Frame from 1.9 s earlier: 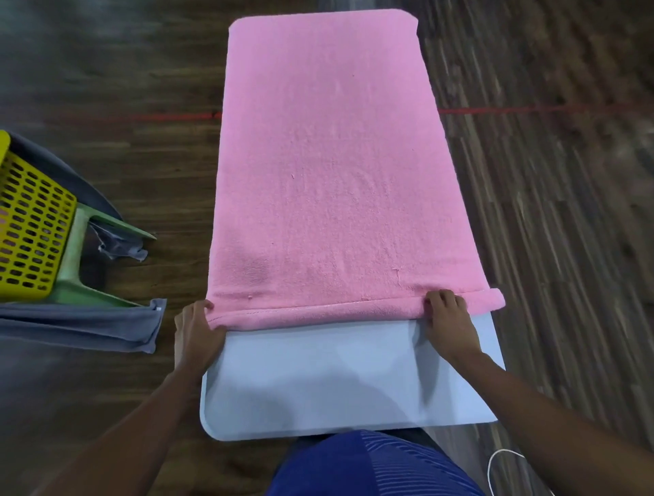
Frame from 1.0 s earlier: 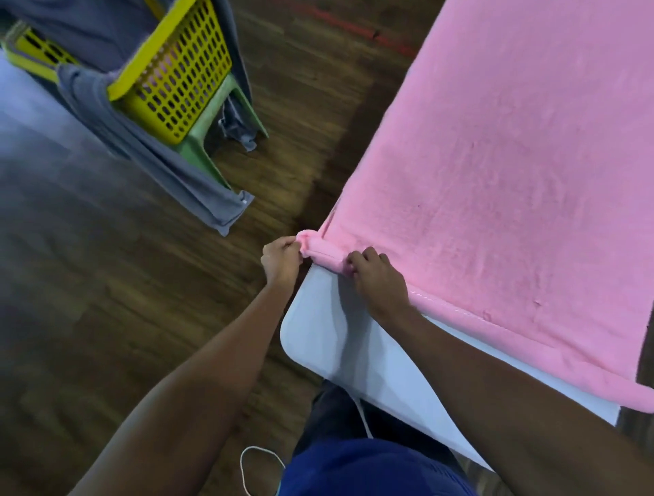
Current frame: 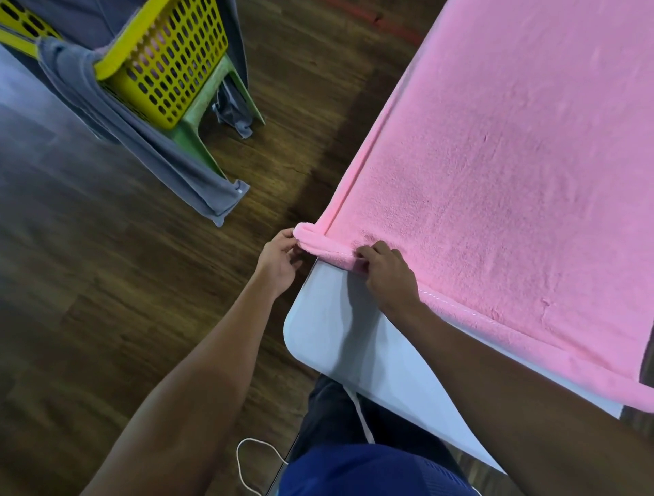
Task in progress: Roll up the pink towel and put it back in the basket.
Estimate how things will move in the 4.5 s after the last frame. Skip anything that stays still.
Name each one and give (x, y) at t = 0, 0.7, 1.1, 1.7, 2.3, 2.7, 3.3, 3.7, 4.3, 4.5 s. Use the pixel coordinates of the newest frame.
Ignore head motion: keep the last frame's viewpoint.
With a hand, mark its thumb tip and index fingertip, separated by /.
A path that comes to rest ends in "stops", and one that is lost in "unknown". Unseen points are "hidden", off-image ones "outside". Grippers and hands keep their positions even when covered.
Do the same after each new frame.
pink towel: (506, 194) (522, 194) (546, 195) (552, 190) (554, 192) (555, 191) (562, 185) (561, 188) (559, 188) (556, 186)
left hand: (297, 243)/(304, 234) (300, 216)/(297, 221) (374, 293)/(389, 275) (368, 279)/(382, 268) (366, 283)/(381, 264) (383, 269)/(371, 269) (383, 269)/(373, 267) (381, 269)/(376, 258) (372, 249)/(374, 241) (360, 273)/(367, 249)
right hand: (374, 264)/(360, 250) (372, 262)/(364, 248) (491, 336)/(484, 325) (588, 391)/(580, 369) (576, 388)/(582, 373) (587, 370)/(585, 365) (587, 364)/(582, 358) (590, 377)/(589, 368) (600, 376)/(614, 368) (585, 391)/(600, 363)

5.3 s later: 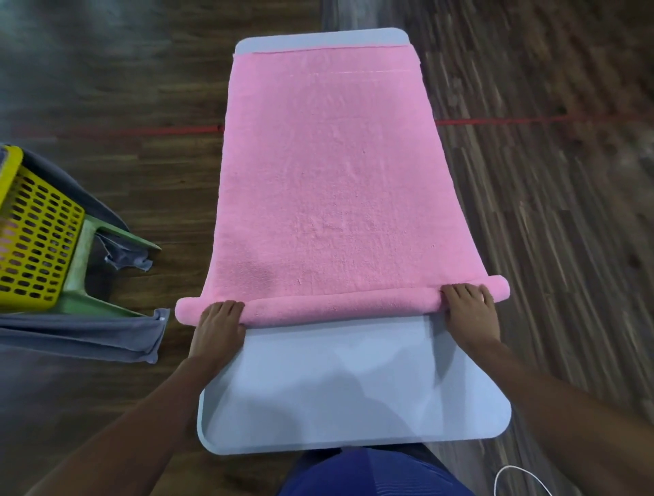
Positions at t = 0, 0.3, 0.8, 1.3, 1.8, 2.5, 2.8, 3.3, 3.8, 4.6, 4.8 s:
pink towel: (337, 210) (337, 216) (337, 215) (335, 219) (336, 227) (336, 226) (339, 241) (339, 241) (338, 246) (341, 257) (344, 269)
left hand: (234, 332)/(236, 317) (235, 313)/(236, 301) (238, 320)/(238, 317) (235, 330)/(239, 304) (240, 316)/(243, 298) (247, 319)/(249, 292) (250, 302)/(245, 302) (246, 309)/(252, 291) (258, 313)/(253, 283) (257, 302)/(256, 286) (254, 297)/(251, 285)
right hand: (456, 314)/(450, 301) (451, 300)/(451, 293) (443, 300)/(441, 292) (445, 313)/(438, 287) (451, 309)/(442, 290) (440, 313)/(430, 281) (428, 302)/(427, 287) (433, 295)/(427, 276) (420, 296)/(422, 280) (425, 302)/(420, 281) (426, 293)/(424, 275)

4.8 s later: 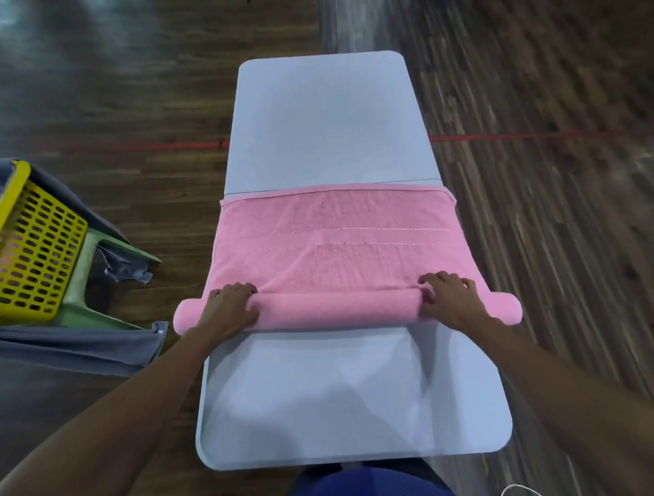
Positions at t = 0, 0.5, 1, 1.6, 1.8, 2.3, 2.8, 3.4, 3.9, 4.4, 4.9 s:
pink towel: (343, 281) (345, 298) (344, 291) (345, 299) (344, 308) (344, 299) (343, 274) (351, 294) (351, 299) (351, 296) (141, 369)
left hand: (254, 309)/(252, 297) (264, 336)/(260, 325) (259, 324)/(263, 302) (266, 324)/(267, 303) (262, 310)/(260, 300) (270, 310)/(267, 291) (272, 290)/(259, 267) (336, 291)/(314, 292) (311, 328)/(316, 315) (278, 334)/(263, 314) (58, 413)/(55, 400)
right hand: (425, 304)/(422, 287) (418, 329)/(414, 308) (425, 320)/(415, 295) (426, 319)/(416, 294) (423, 305)/(419, 287) (412, 307)/(413, 283) (408, 283)/(423, 262) (358, 292)/(376, 294) (322, 304)/(382, 268) (339, 299)/(371, 262) (117, 376)/(145, 322)

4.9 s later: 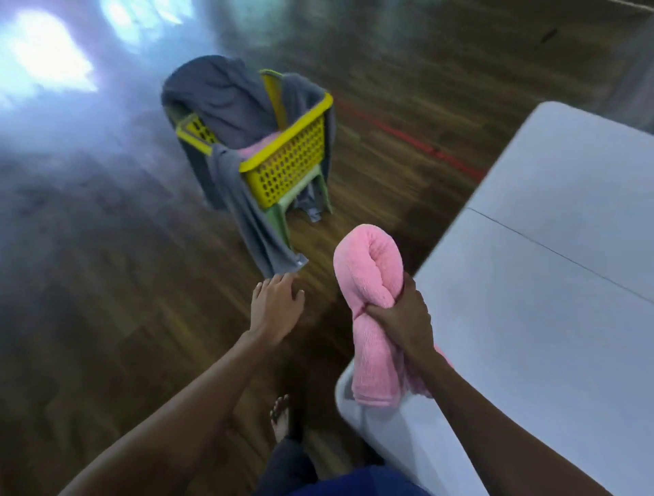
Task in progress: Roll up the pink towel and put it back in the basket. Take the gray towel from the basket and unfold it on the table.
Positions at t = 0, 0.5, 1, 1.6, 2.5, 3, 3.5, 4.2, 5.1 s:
pink towel: (374, 307) (187, 179) (192, 69) (216, 72) (225, 81) (198, 64) stops
gray towel: (245, 210) (245, 210) (245, 210) (245, 210) (245, 210) (261, 213) (258, 206) (249, 214) (253, 212)
left hand: (299, 289)/(298, 278) (170, 189)/(176, 186) (181, 100)/(184, 102) (208, 102)/(219, 105) (211, 115)/(218, 120) (205, 147)/(213, 150) (211, 141)/(214, 145) (206, 131)/(212, 140) (210, 125)/(219, 133)
right hand: (359, 299)/(388, 273) (203, 183)/(241, 168) (214, 88)/(247, 89) (242, 106)/(269, 117) (246, 133)/(257, 139) (200, 150)/(210, 154) (206, 142)/(208, 145) (201, 155)/(211, 157) (208, 163)/(214, 167)

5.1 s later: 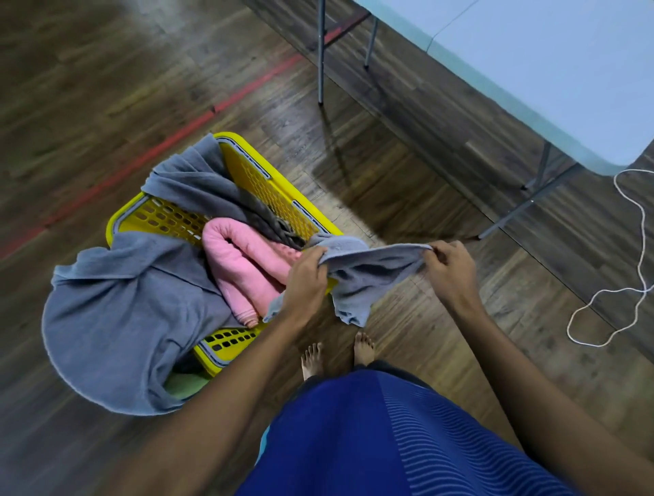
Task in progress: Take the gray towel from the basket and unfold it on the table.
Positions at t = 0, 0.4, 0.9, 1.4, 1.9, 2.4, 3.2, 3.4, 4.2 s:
gray towel: (358, 274) (358, 280) (365, 284) (327, 293) (371, 266) (373, 261) (392, 234) (409, 221) (430, 212)
left hand: (322, 264)/(328, 258) (344, 236)/(354, 233) (326, 187)/(341, 181) (354, 167)/(337, 185) (335, 175)/(342, 195) (389, 128)/(400, 141) (356, 109)/(369, 123) (340, 102)/(352, 111) (380, 99)/(387, 114)
right hand: (426, 251)/(419, 250) (396, 231)/(391, 240) (422, 221)/(421, 215) (362, 160)/(361, 152) (492, 92)/(471, 94) (411, 113)/(404, 123) (452, 57)/(444, 81) (488, 44)/(475, 73) (505, 37)/(493, 60)

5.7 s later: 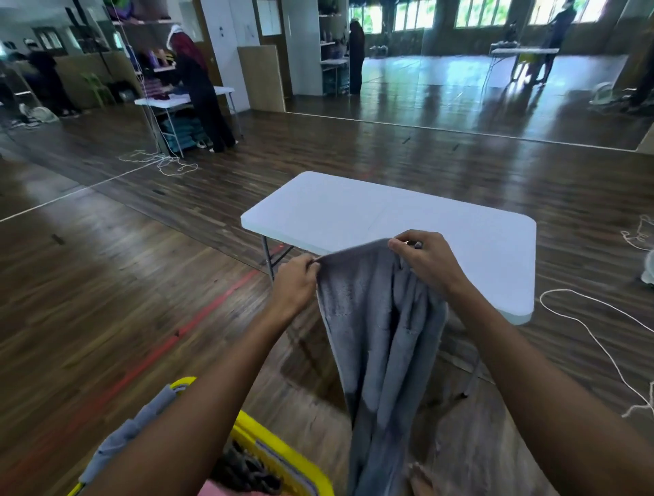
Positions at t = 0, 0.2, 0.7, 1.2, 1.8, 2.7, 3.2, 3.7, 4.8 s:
gray towel: (386, 353) (376, 286) (300, 205) (216, 172) (208, 146) (259, 167) (285, 189) (289, 196) (319, 202)
left hand: (315, 262)/(315, 276) (313, 218)/(320, 230) (229, 142)/(240, 146) (147, 114)/(155, 117) (167, 109)/(174, 110) (216, 180)/(218, 176) (271, 207)/(268, 205) (268, 211)/(266, 214) (347, 231)/(331, 227)
right hand: (392, 240)/(389, 248) (364, 196)/(362, 203) (258, 115)/(259, 122) (176, 90)/(179, 98) (187, 87)/(190, 89) (313, 138)/(311, 139) (341, 177)/(339, 179) (326, 178)/(335, 178) (370, 199)/(373, 193)

